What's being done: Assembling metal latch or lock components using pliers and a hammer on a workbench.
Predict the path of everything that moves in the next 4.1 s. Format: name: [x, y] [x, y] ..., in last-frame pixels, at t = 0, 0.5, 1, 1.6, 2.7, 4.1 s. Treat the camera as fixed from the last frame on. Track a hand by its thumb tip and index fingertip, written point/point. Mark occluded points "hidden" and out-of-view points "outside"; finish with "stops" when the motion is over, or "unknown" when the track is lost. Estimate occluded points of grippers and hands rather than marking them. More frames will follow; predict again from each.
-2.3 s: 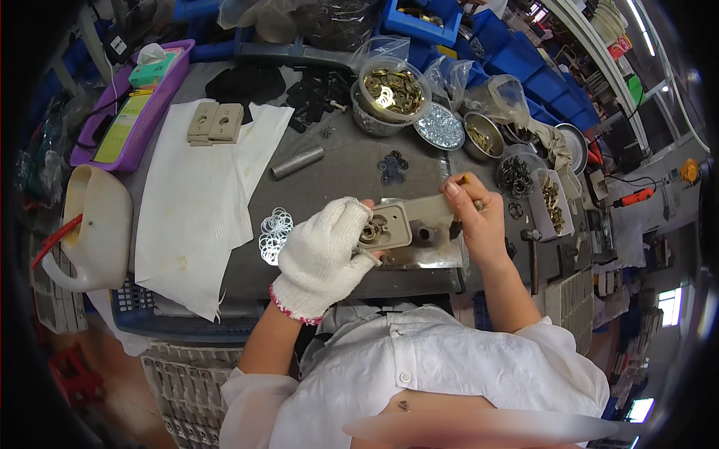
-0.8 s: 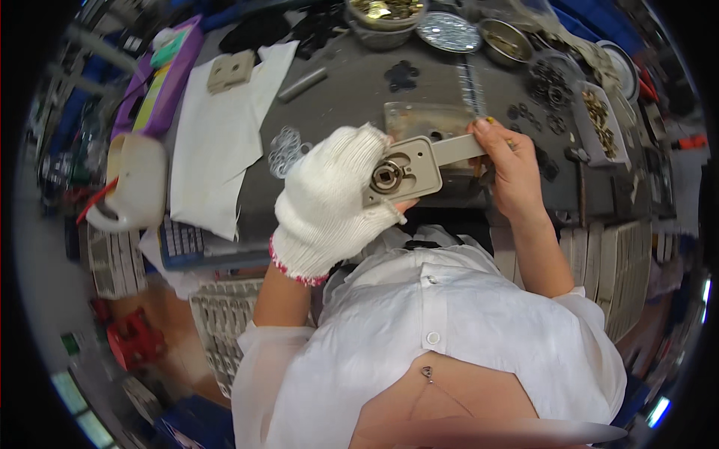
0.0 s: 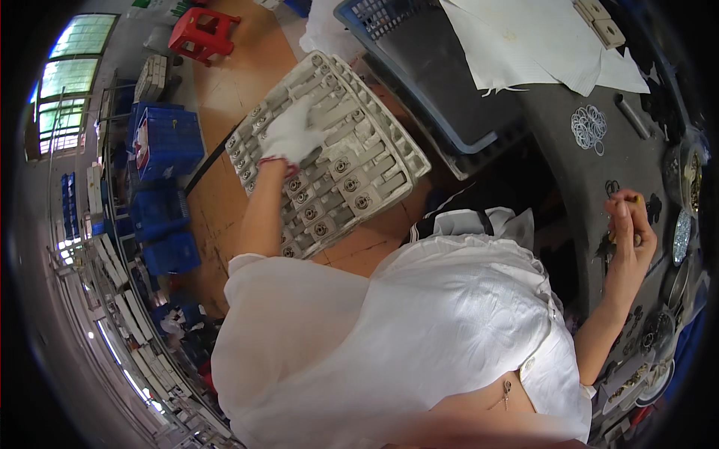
beige lever handle: hidden hidden hidden [566, 151] [620, 286] [606, 291]
pliers with yellow and gray handles: [621, 219] [613, 227] [612, 240] [622, 310] [636, 312] [635, 334]
left hand: [320, 133]/[311, 112] [334, 154]/[333, 136] [356, 136]/[351, 127] [570, 156]/[587, 109] [628, 270]/[634, 247] [605, 267]/[620, 258]
right hand: [616, 203]/[607, 217] [604, 218]/[595, 226] [593, 232]/[585, 237] [611, 292]/[629, 287] [628, 307]/[632, 308] [631, 321]/[635, 321]

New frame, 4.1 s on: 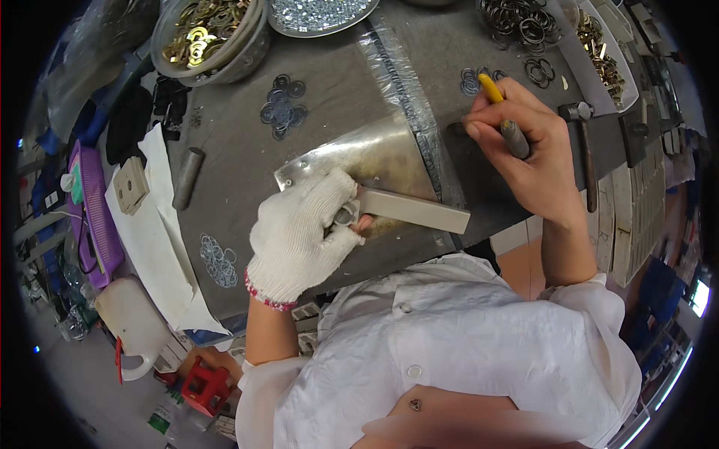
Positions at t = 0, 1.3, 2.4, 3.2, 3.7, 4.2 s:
beige lever handle: [402, 210] [409, 186] [391, 177] [403, 170] [398, 177] [397, 171]
beige rectangular latch base plate: [133, 182] [133, 182] [133, 182] [133, 182] [140, 164] [132, 186]
pliers with yellow and gray handles: [500, 112] [390, 135] [396, 181] [396, 155] [450, 129] [580, 77]
left hand: [362, 224]/[347, 198] [376, 202]/[353, 171] [359, 203]/[344, 166] [196, 254]/[182, 232] [142, 170]/[130, 152] [147, 202]/[122, 162]
right hand: [469, 132]/[472, 119] [413, 147]/[402, 144] [392, 197]/[383, 193] [394, 188]/[383, 168] [428, 176]/[410, 121] [614, 63]/[622, 50]

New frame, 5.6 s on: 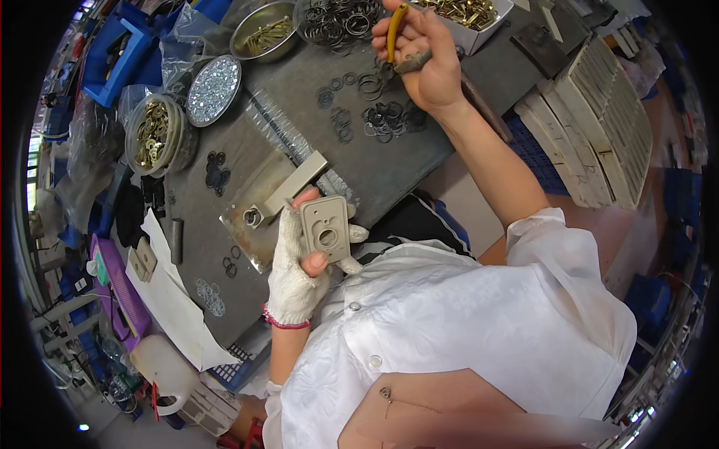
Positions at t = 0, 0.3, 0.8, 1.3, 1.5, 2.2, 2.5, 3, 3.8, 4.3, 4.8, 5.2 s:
beige rectangular latch base plate: [326, 230] [323, 231] [306, 237] [300, 247] [302, 245] [308, 231] [311, 234] [316, 239] [275, 225] [268, 206] [261, 210] [261, 210]
pliers with yellow and gray handles: [399, 53] [397, 95] [385, 123] [393, 121] [384, 127] [276, 222] [267, 286] [275, 245] [295, 188] [298, 172] [323, 133] [165, 105]
dark spring ring: hidden hidden [368, 173] [366, 175] [363, 176] [275, 270] hidden hidden hidden hidden hidden hidden
left hand: [323, 255]/[311, 189] [319, 251]/[311, 191] [275, 242]/[294, 192] [276, 252]/[286, 202] [274, 249]/[288, 201] [328, 231]/[297, 200] [355, 273]/[347, 233] [323, 240]/[302, 187] [285, 235]/[273, 209] [248, 200]/[256, 201] [211, 234]/[215, 225] [193, 291]/[187, 285]
right hand: [434, 13]/[388, 4] [416, 50]/[355, 77] [408, 64]/[368, 60] [424, 77]/[354, 65] [406, 84]/[344, 77] [247, 196]/[231, 200] [270, 351]/[245, 306] [303, 294]/[236, 163] [279, 208]/[258, 178] [283, 185]/[276, 168] [310, 158]/[295, 141] [174, 107]/[170, 97]

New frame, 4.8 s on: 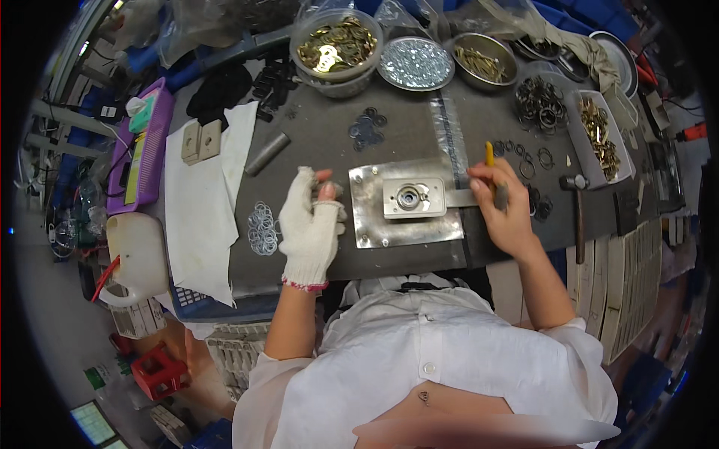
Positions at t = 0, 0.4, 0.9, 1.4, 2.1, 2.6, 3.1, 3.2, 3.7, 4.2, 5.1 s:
pliers with yellow and gray handles: [494, 176] [345, 30] [346, 20] [349, 10] [441, 69] [518, 148] [438, 169] [431, 176] [443, 178] [434, 203] [449, 164]
brass cam disc with square hole: hidden hidden hidden hidden hidden [475, 155] [412, 185] [409, 188] [418, 186] [409, 196] [407, 196]
left hand: [327, 177]/[325, 171] [241, 212]/[235, 201] [278, 235]/[268, 219] [271, 233]/[265, 230] [272, 211]/[271, 199] [398, 196]/[391, 188] [403, 219]/[392, 195] [404, 221]/[394, 195] [400, 218]/[395, 191] [408, 220]/[396, 193] [401, 204]/[403, 184]
right hand: [469, 185]/[468, 164] [354, 40]/[354, 28] [344, 37]/[357, 28] [341, 25]/[347, 19] [369, 39]/[363, 30] [480, 160]/[480, 149] [422, 187]/[425, 178] [422, 191]/[425, 182] [437, 195]/[431, 183] [426, 215]/[419, 204] [463, 128]/[424, 92]

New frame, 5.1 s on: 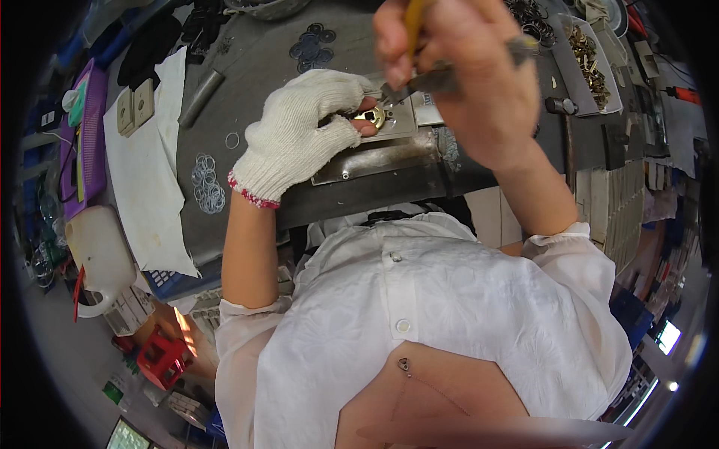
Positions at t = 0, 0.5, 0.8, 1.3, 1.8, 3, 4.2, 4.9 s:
pliers with yellow and gray handles: [425, 62] [422, 62] [436, 54] [452, 66] [430, 61] [429, 80] [571, 130] [578, 163]
steel cylindrical punch: [201, 98] [201, 98] [201, 98] [201, 98] [201, 98] hidden [213, 63] [342, 80]
left hand: [362, 127]/[363, 103] [365, 129]/[365, 103] [363, 124]/[363, 105] [356, 131]/[355, 109] [354, 133]/[359, 102] [365, 125]/[369, 89] [225, 87]/[223, 85] [348, 107]/[339, 56]
right hand: [444, 9]/outside [403, 24]/[372, 3] [469, 1]/outside [479, 38]/outside [411, 41]/[374, 19] [370, 38]/[354, 37] [562, 132]/[569, 126] [563, 117]/[594, 88]

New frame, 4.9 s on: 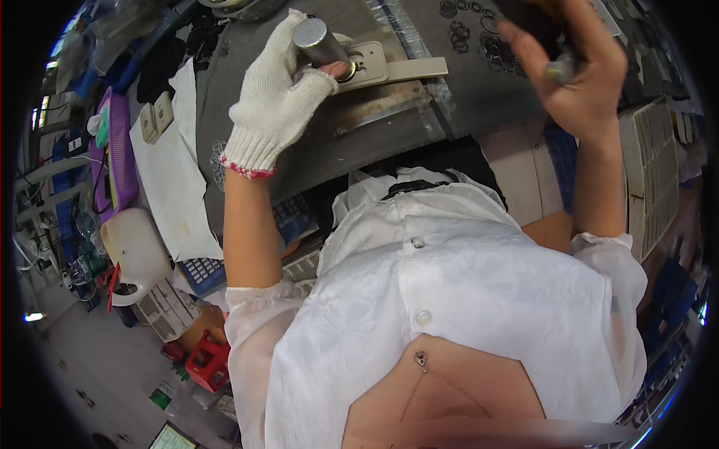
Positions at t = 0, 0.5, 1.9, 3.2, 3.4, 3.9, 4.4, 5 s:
pliers with yellow and gray handles: [556, 51] [526, 9] [593, 73] [477, 47] [313, 85] [278, 98] [282, 126] [316, 116]
small hammer: [541, 22] outside [584, 68] [569, 70] stops
steel cylindrical punch: [322, 47] [334, 47] [217, 106] [213, 116] [210, 124] stops
metal circlip: hidden hidden hidden hidden hidden hidden [289, 161] [309, 162]
left hand: [332, 68]/[316, 28] [347, 72]/[327, 27] [218, 111]/[204, 100] [222, 136]/[211, 119] [288, 176]/[267, 159] [297, 180]/[276, 161] [306, 199]/[282, 191] [328, 193]/[305, 175]
right hand: [522, 11]/outside outside [581, 74]/[584, 60] [581, 1]/outside outside/[257, 13] [267, 42]/[239, 78] [313, 43]/[240, 98] [340, 59]/[280, 58]

